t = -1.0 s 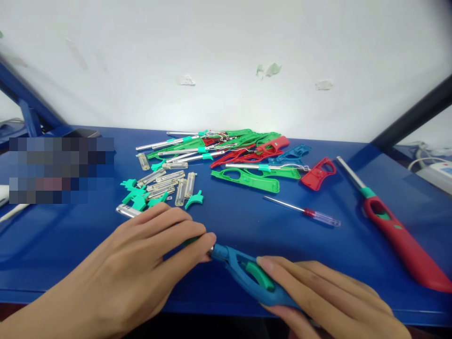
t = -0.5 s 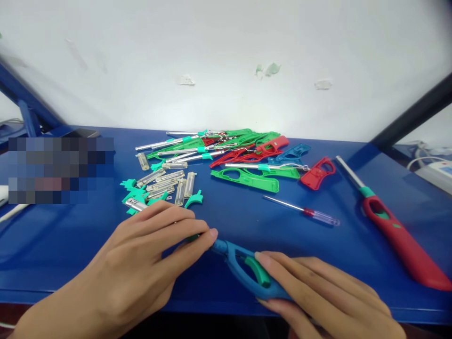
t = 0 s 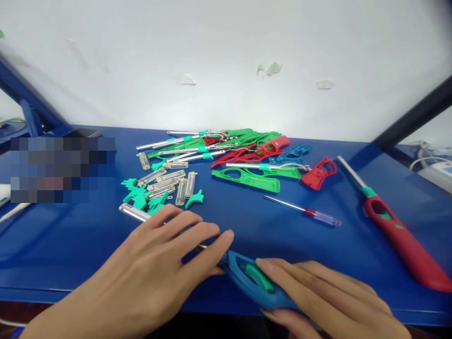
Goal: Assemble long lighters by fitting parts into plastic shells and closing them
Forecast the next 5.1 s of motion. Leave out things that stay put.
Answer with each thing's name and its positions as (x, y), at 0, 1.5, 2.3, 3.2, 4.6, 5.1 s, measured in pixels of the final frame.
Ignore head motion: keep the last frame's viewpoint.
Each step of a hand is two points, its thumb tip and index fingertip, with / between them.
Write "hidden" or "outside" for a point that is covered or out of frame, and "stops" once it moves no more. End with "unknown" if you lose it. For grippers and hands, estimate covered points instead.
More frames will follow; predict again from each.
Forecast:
blue lighter body with metal nozzle: (240, 267) (229, 266) (228, 272) (225, 256) (230, 257) (223, 251)
blue lighter shell cover: (264, 284) (256, 278) (249, 282) (258, 266) (258, 260) (262, 264)
left hand: (200, 255)/(231, 241) (203, 244)/(226, 254) (199, 251)/(223, 263) (203, 240)/(232, 230) (202, 242)/(230, 244) (186, 223)/(216, 218)
right hand: (270, 298)/(252, 270) (284, 278)/(256, 265) (274, 285)/(254, 267) (286, 278)/(275, 260) (290, 271)/(276, 256) (306, 289)/(288, 278)

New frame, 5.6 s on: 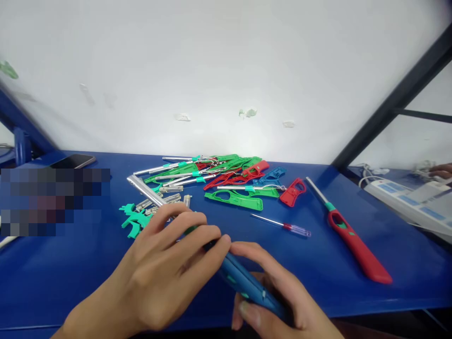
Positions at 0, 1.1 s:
blue lighter body with metal nozzle: (225, 266) (210, 236)
blue lighter shell cover: (247, 280) (227, 259)
left hand: (203, 251)/(227, 245) (208, 224)/(221, 225)
right hand: (243, 316)/(230, 252) (207, 267)/(211, 236)

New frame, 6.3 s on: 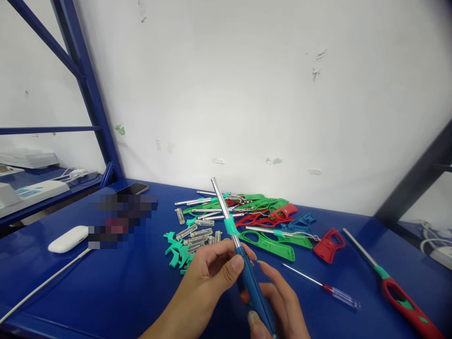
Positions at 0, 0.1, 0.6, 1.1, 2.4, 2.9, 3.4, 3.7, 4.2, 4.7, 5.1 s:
blue lighter body with metal nozzle: (245, 268) (246, 268) (249, 269) (266, 288) (256, 315) stops
blue lighter shell cover: (258, 290) (259, 290) (260, 292) (291, 330) (285, 321) (287, 316) (285, 318) (284, 316) (289, 316) (303, 291) (300, 290)
small screwdriver with purple handle: (323, 285) (323, 285) (323, 285) (323, 285) (323, 285) (323, 285) (323, 285) (323, 285) (323, 285) (314, 274) (321, 273)
left hand: (253, 252)/(256, 260) (252, 251)/(256, 258) (252, 255)/(254, 250) (244, 272)/(255, 268) (263, 326)/(260, 300) (269, 337)/(263, 300) (256, 331)/(259, 286) (257, 330)/(259, 291) (252, 330)/(258, 290) (254, 330)/(261, 294) (250, 323)/(262, 300)

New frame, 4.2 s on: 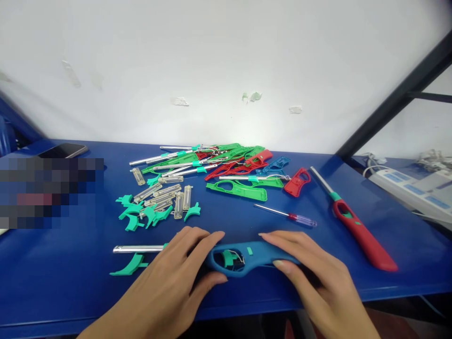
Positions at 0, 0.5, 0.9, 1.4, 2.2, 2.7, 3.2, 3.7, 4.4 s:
blue lighter body with metal nozzle: (223, 259) (224, 257) (226, 257) (226, 262) (229, 263) stops
blue lighter shell cover: (256, 252) (270, 226) stops
left hand: (219, 272)/(227, 236) (221, 272)/(229, 240) (218, 267)/(230, 244) (197, 259)/(227, 254) (208, 260)/(225, 257) (200, 249)/(224, 256) (200, 248)/(227, 258) (205, 249)/(225, 260) (225, 269)/(224, 273)
right hand: (275, 255)/(261, 240) (287, 233)/(283, 220) (264, 259)/(258, 248) (259, 268)/(255, 256) (261, 271)/(255, 255) (262, 270)/(254, 256) (262, 270)/(256, 255) (262, 270)/(255, 255) (263, 274)/(255, 259)

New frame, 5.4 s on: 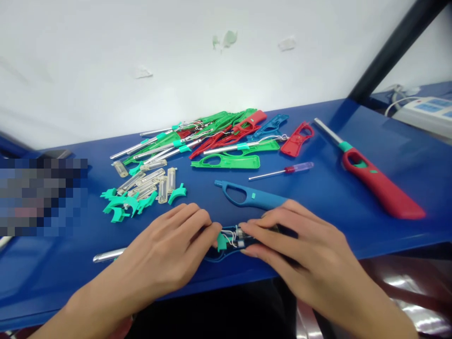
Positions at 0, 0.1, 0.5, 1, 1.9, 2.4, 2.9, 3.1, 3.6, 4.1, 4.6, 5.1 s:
blue lighter body with metal nozzle: (221, 242) (221, 242) (225, 241) (219, 240) (213, 239) stops
left hand: (206, 234)/(222, 231) (207, 236)/(222, 232) (212, 236)/(226, 229) (198, 241)/(216, 218) (173, 247)/(195, 232) (165, 231)/(187, 233) (169, 230)/(189, 229) (161, 237)/(192, 235) (147, 250)/(195, 232) (148, 247)/(197, 225) (151, 241)/(198, 235) (166, 241)/(192, 234)
right hand: (250, 244)/(239, 234) (252, 244)/(240, 232) (251, 242)/(244, 232) (253, 242)/(243, 231) (226, 252)/(222, 237) (238, 249)/(221, 237) (239, 251)/(223, 238) (238, 249)/(222, 236) (245, 261)/(222, 237) (241, 255)/(223, 237) (242, 253)/(223, 236) (244, 258)/(222, 239)

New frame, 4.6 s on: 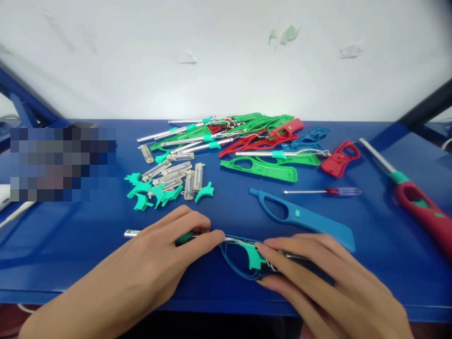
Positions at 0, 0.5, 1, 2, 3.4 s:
left hand: (175, 239)/(226, 243) (194, 243)/(221, 241) (192, 238)/(220, 246) (186, 247)/(227, 249) (184, 250)/(231, 251)
right hand: (288, 281)/(253, 250) (289, 287)/(253, 254) (292, 283)/(255, 263) (281, 273)/(259, 255) (274, 276)/(262, 262)

